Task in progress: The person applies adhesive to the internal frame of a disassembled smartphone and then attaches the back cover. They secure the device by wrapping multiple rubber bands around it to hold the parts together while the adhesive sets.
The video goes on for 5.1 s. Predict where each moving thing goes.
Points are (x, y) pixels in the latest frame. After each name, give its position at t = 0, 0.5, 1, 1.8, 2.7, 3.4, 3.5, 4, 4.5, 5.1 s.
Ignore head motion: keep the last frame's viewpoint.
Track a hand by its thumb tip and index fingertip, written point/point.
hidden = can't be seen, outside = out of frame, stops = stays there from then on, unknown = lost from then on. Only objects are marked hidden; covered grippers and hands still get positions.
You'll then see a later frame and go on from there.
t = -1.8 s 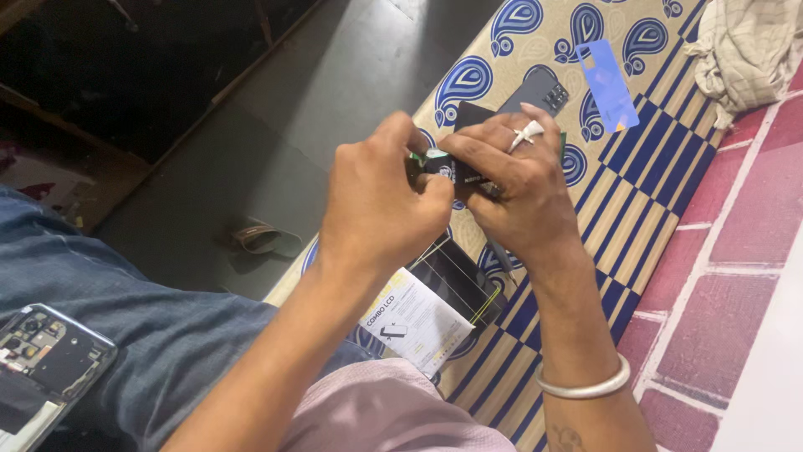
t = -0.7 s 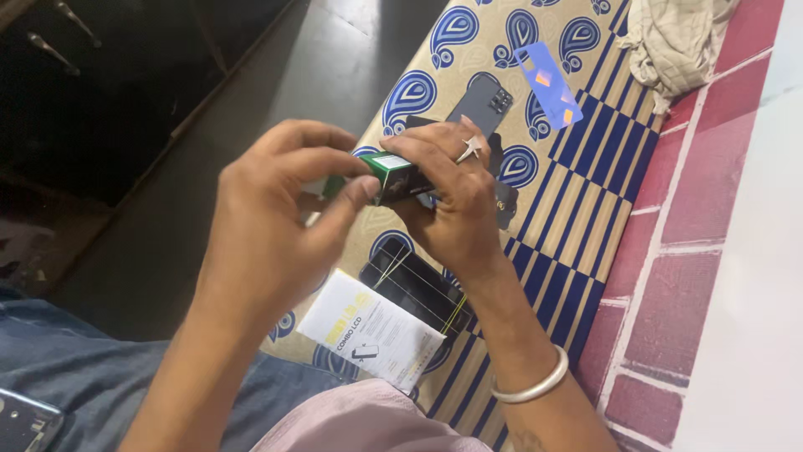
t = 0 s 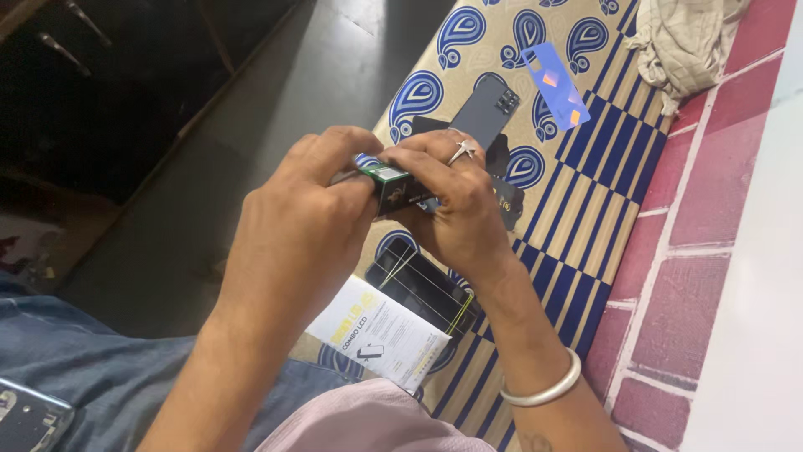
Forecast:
green and black glue carton: (399, 187) (483, 154) (555, 177) (555, 177) (555, 177) hidden hidden hidden hidden hidden
black OS-21 glue tube: hidden (385, 154) (412, 137) (433, 144) (419, 153) (45, 317) (39, 329) (28, 314) (10, 324) (3, 329)
small black glue cap: hidden (294, 158) (328, 165) (346, 182) (224, 201) hidden hidden hidden outside outside
left hand: (372, 194)/(363, 201) (319, 151)/(307, 154) (338, 155)/(344, 157) (373, 193)/(342, 209) (246, 192)/(259, 168) outside outside outside outside outside
right hand: (373, 210)/(383, 155) (475, 180)/(493, 146) (472, 115)/(446, 126) (456, 122)/(425, 136) (419, 132)/(382, 138) (21, 343)/(21, 333) (12, 359)/(25, 343) outside outside outside

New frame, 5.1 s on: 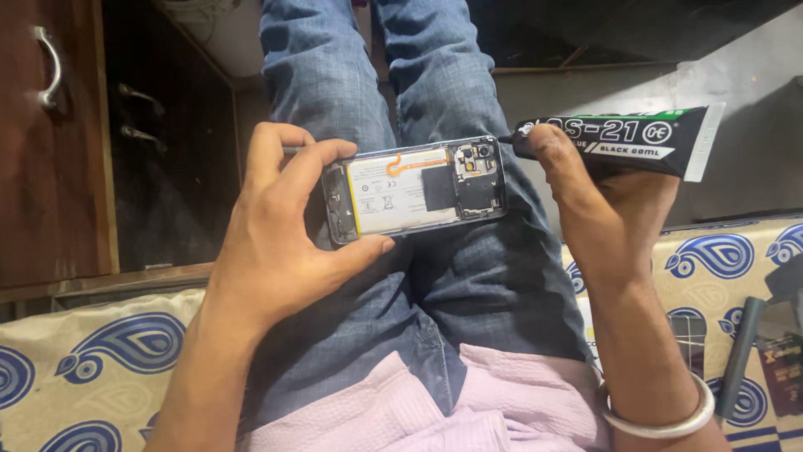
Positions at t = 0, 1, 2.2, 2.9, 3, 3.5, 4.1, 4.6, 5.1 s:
black OS-21 glue tube: (617, 138) (623, 167) (606, 213) (585, 213) (585, 216) (550, 216) (518, 217) (467, 219) (440, 218)
small black glue cap: (292, 151) (289, 152) (288, 153) (289, 152) (290, 154) (264, 166) stops
left hand: (382, 246)/(347, 154) (381, 239)/(345, 154) (379, 241)/(344, 154) (382, 241)/(344, 151) (383, 244)/(345, 151) (352, 248)/(321, 155) (339, 248)/(319, 157) (335, 249)/(317, 158) (331, 250)/(313, 157)
right hand: (543, 132)/(556, 135) (549, 165)/(558, 159) (534, 211)/(545, 211) (515, 215)/(524, 213) (513, 213)/(523, 213) (485, 223)/(490, 213) (452, 224)/(462, 217) (405, 232)/(413, 219) (383, 233)/(388, 223)

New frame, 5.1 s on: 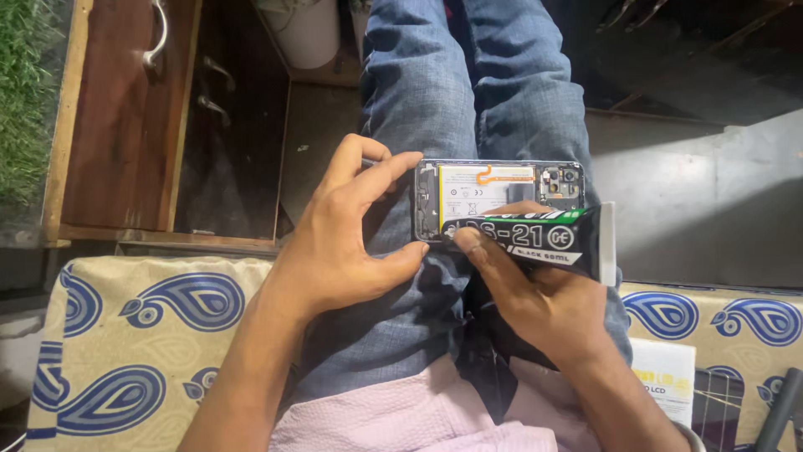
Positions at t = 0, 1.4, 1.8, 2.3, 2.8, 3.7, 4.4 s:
black OS-21 glue tube: (529, 237) (516, 205) (511, 191) (513, 188) (533, 175) (587, 179) (633, 180)
right hand: (469, 243)/(476, 234) (454, 207)/(461, 192) (453, 190)/(460, 176) (455, 178)/(467, 165) (471, 167)/(482, 165) (525, 171)/(529, 170) (568, 167)/(580, 191)

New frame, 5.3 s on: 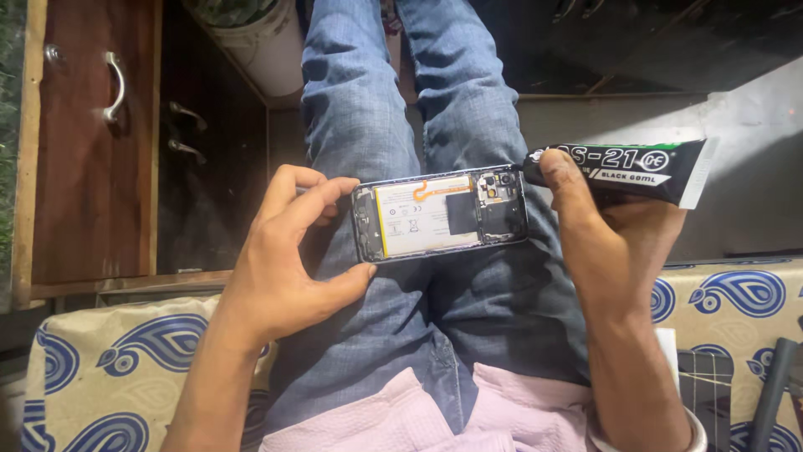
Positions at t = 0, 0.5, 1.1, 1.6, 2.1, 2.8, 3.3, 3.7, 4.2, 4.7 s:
black OS-21 glue tube: (620, 167) (692, 180) (586, 201) (584, 201) (590, 208) (590, 210) (590, 212) (588, 216) (640, 236) (584, 253)
left hand: (366, 270)/(355, 186) (367, 273)/(354, 184) (367, 272)/(353, 185) (368, 272)/(355, 184) (367, 272)/(354, 186) (366, 273)/(355, 187) (367, 272)/(354, 185) (366, 272)/(353, 186) (326, 198)/(322, 158) (491, 250)/(507, 242)
right hand: (552, 158)/(569, 161) (633, 133)/(645, 159) (523, 189)/(532, 177) (520, 196)/(524, 191) (528, 201)/(527, 210) (530, 208)/(534, 226) (528, 215)/(536, 230) (527, 224)/(541, 226) (594, 231)/(593, 230) (598, 247)/(561, 265)

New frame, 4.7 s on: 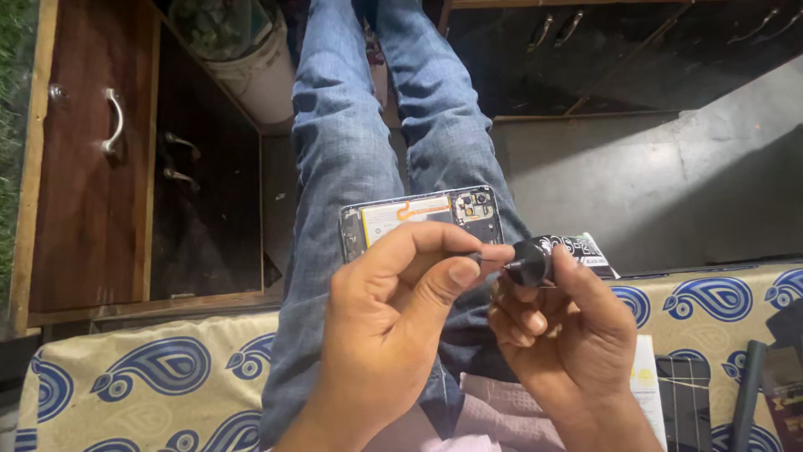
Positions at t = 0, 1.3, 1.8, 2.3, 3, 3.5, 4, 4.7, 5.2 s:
black OS-21 glue tube: (558, 260) (558, 262) (559, 261) (580, 287) (581, 288) (573, 266) (752, 295) (770, 400) (753, 377)
small black glue cap: (464, 257) (472, 269) (475, 268) (480, 273) (465, 260) (499, 279) (655, 322) hidden hidden
left hand: (466, 260)/(481, 251) (472, 272)/(484, 263) (472, 269)/(485, 259) (479, 273)/(463, 283) (460, 261)/(460, 243) (511, 300)/(483, 283) (629, 346)/(662, 283) (744, 403)/(779, 368) (723, 390)/(752, 354)
right hand: (572, 254)/(537, 272) (566, 257)/(533, 272) (567, 258)/(531, 274) (540, 292)/(521, 261) (527, 287)/(518, 251) (560, 277)/(525, 297) (691, 316)/(678, 296) (745, 410)/(760, 407) (735, 387)/(750, 388)

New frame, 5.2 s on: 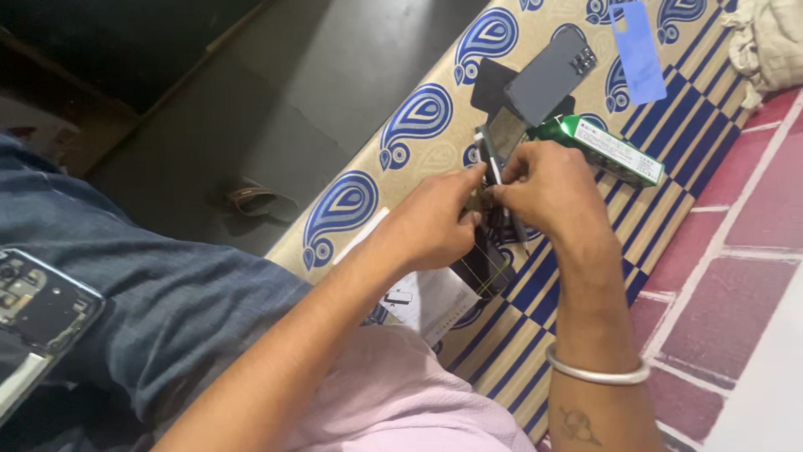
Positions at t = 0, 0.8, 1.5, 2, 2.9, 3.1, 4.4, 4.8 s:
dark gray phone back cover: (551, 75) (561, 68) (474, 50) (244, 128) outside outside outside outside
left hand: (476, 215)/(483, 161) (500, 151)/(501, 71) (435, 54)/outside (183, 131)/(100, 28) outside outside outside outside
right hand: (499, 192)/(511, 182) (517, 91)/(603, 71) (488, 82)/(483, 68) (320, 106)/(255, 122) outside (39, 325)/(14, 321) outside outside

